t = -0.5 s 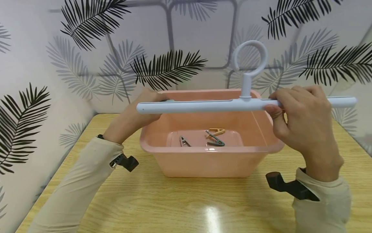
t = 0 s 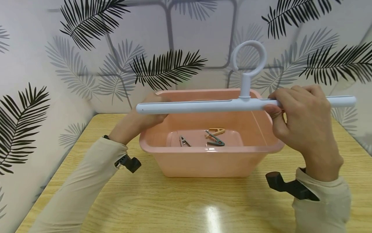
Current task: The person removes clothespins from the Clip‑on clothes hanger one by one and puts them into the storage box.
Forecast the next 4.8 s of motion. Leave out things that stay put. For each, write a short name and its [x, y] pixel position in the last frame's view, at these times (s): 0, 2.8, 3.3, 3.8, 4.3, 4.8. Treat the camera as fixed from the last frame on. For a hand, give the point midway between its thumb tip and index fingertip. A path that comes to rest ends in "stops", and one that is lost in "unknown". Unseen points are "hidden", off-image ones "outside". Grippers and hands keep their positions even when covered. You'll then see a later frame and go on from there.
light blue clothes hanger: [245, 104] [243, 105] [240, 106] [237, 108] [236, 112] [237, 127]
left hand: [171, 111] [180, 114] [171, 101] [157, 103] [157, 107] [157, 107]
right hand: [263, 103] [261, 103] [258, 105] [256, 107] [256, 110] [255, 124]

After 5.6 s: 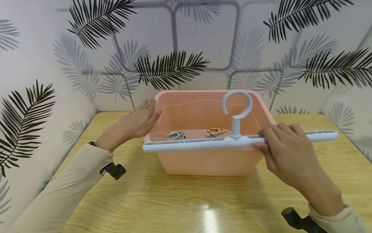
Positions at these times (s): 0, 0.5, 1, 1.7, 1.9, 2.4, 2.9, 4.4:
light blue clothes hanger: [236, 142] [236, 152] [237, 162] [235, 184] [233, 190] [230, 206] [224, 206] [214, 211]
right hand: [254, 138] [256, 149] [257, 162] [255, 181] [254, 184] [251, 198] [243, 203] [227, 206]

